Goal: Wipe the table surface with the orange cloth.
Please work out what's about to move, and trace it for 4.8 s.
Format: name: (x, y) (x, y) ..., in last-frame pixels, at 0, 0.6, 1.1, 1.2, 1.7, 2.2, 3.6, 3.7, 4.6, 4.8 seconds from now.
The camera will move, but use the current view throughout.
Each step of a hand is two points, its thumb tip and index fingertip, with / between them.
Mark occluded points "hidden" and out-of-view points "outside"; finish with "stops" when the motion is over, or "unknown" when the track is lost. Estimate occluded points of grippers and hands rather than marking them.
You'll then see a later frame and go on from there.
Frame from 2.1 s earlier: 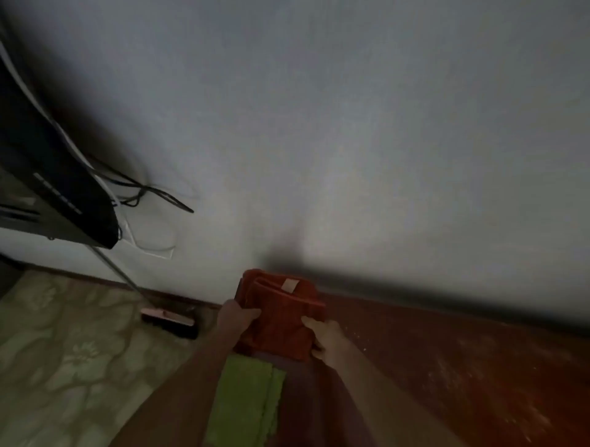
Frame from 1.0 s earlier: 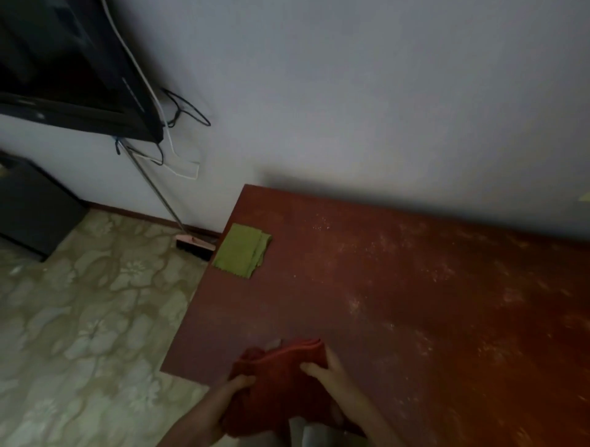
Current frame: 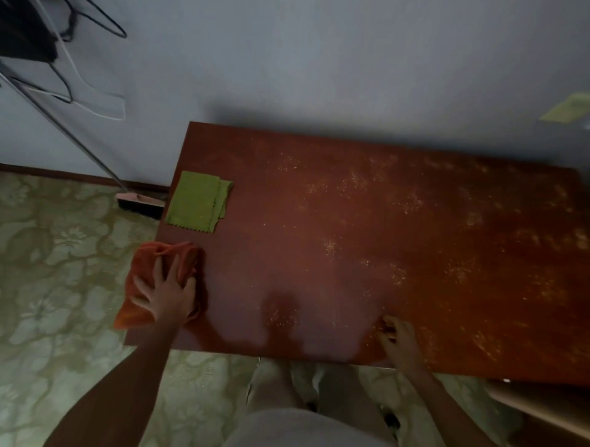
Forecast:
orange cloth: (159, 282) (281, 291) (232, 286) (292, 292) (308, 278) (267, 323) (418, 260) (473, 289) (449, 329) (529, 336)
left hand: (195, 280)/(181, 260) (310, 324)/(299, 290) (268, 290)/(246, 268) (326, 308)/(306, 278) (329, 296)/(315, 266) (307, 331)/(281, 308) (445, 280)/(430, 248) (502, 323)/(491, 285) (484, 339)/(445, 311) (569, 367)/(540, 326)
right hand: (382, 336)/(384, 319) (426, 335)/(428, 321) (441, 343)/(444, 324) (442, 342)/(445, 324) (472, 339)/(474, 321) (492, 347)/(506, 324) (550, 359)/(558, 330) (555, 361)/(558, 332) outside outside

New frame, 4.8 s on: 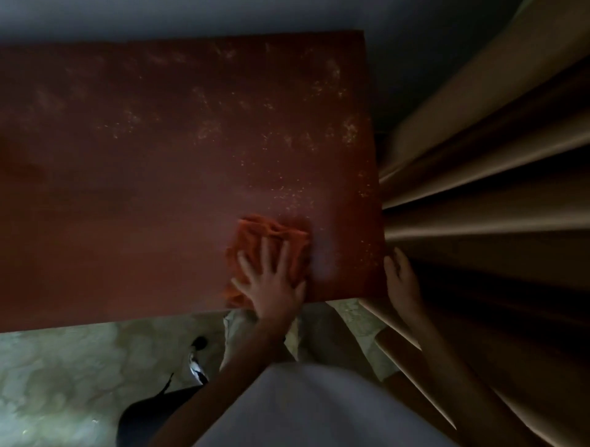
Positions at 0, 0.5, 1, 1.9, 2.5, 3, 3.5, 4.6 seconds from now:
orange cloth: (268, 260) (321, 265) (127, 177) (233, 169) (303, 218) (356, 255) (185, 197) (28, 159)
left hand: (307, 286)/(287, 247) (327, 304)/(340, 275) (167, 175)/(137, 159) (262, 186)/(245, 161) unknown
right hand: (388, 256)/(395, 244) (395, 235)/(395, 227) (378, 235)/(381, 242) (380, 241)/(378, 242) unknown

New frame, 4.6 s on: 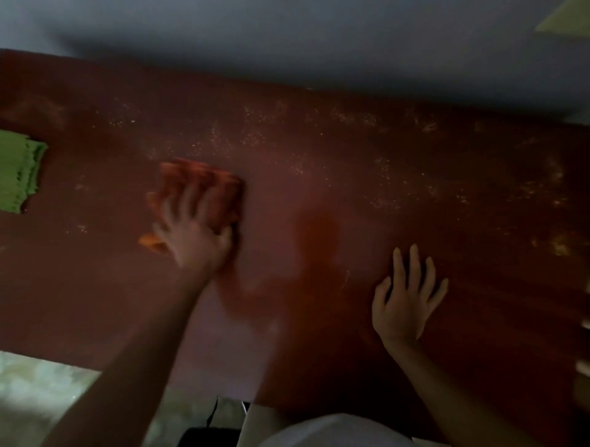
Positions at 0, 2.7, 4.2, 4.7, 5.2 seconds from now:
orange cloth: (194, 205) outside outside (141, 113) (12, 101)
green cloth: (15, 170) (109, 142) (18, 239) stops
left hand: (231, 232)/(214, 193) outside (24, 91)/(14, 71) (171, 153)/(166, 111) (39, 116)/(31, 85)
right hand: (390, 279)/(401, 253) (101, 139)/(121, 122) (269, 168)/(294, 151) (280, 171)/(298, 151) (282, 171)/(299, 151)

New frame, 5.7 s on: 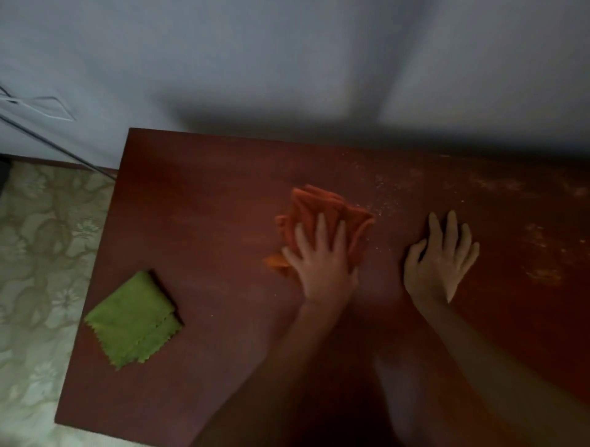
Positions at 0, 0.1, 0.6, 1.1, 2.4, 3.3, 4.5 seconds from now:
orange cloth: (323, 230) (348, 234) (215, 196) (424, 182) (535, 236) (447, 315) outside
left hand: (355, 278)/(340, 232) (373, 287)/(365, 238) (248, 196)/(224, 176) (456, 215)/(444, 181) (572, 288)/(562, 239) (504, 331)/(456, 298) outside
right hand: (425, 242)/(437, 218) (427, 242)/(438, 218) outside outside outside outside outside

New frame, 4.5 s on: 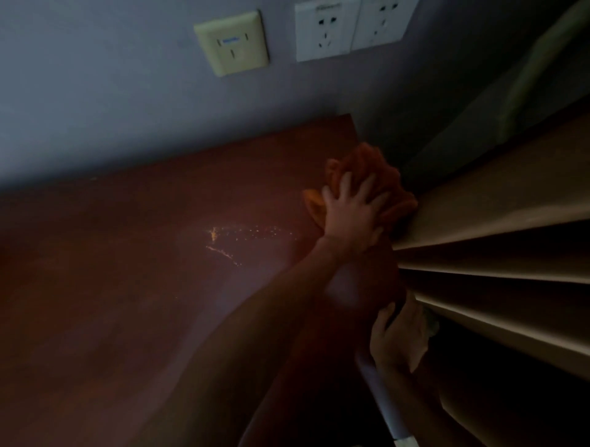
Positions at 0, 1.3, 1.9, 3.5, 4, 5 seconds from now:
orange cloth: (362, 191) (398, 211) (314, 158) (351, 345) (239, 409) outside
left hand: (375, 233)/(380, 198) (421, 238)/(423, 207) (334, 189)/(327, 153) (364, 392)/(379, 356) outside/(190, 417) outside

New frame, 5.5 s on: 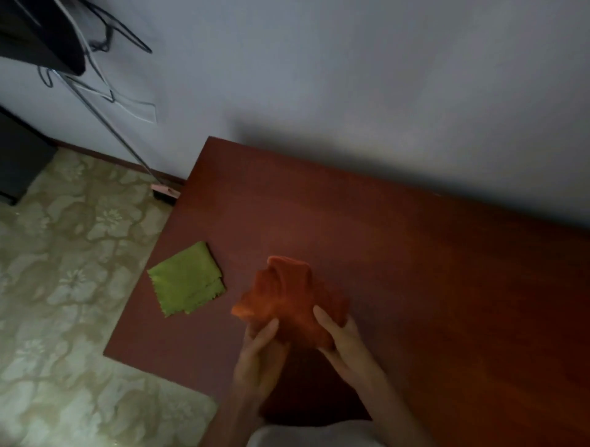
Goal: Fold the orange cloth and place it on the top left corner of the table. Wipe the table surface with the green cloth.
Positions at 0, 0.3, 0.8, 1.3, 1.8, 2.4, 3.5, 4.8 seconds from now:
orange cloth: (289, 303) (245, 233) (231, 167) stops
green cloth: (186, 278) (186, 278) (186, 278) (186, 278) (192, 307) (275, 392) (186, 260) (317, 337)
left hand: (291, 330)/(285, 311) (210, 213)/(225, 225) (210, 167)/(205, 147) (190, 243)/(187, 222) (189, 308)/(186, 297) (296, 419)/(303, 388) (207, 262)/(203, 243) (332, 360)/(345, 335)
right hand: (312, 310)/(311, 301) (245, 238)/(263, 229) (240, 181)/(261, 168) (261, 257)/(276, 237) (301, 352)/(309, 326) (331, 393)/(332, 362) (315, 340)/(320, 317) (407, 354)/(418, 334)

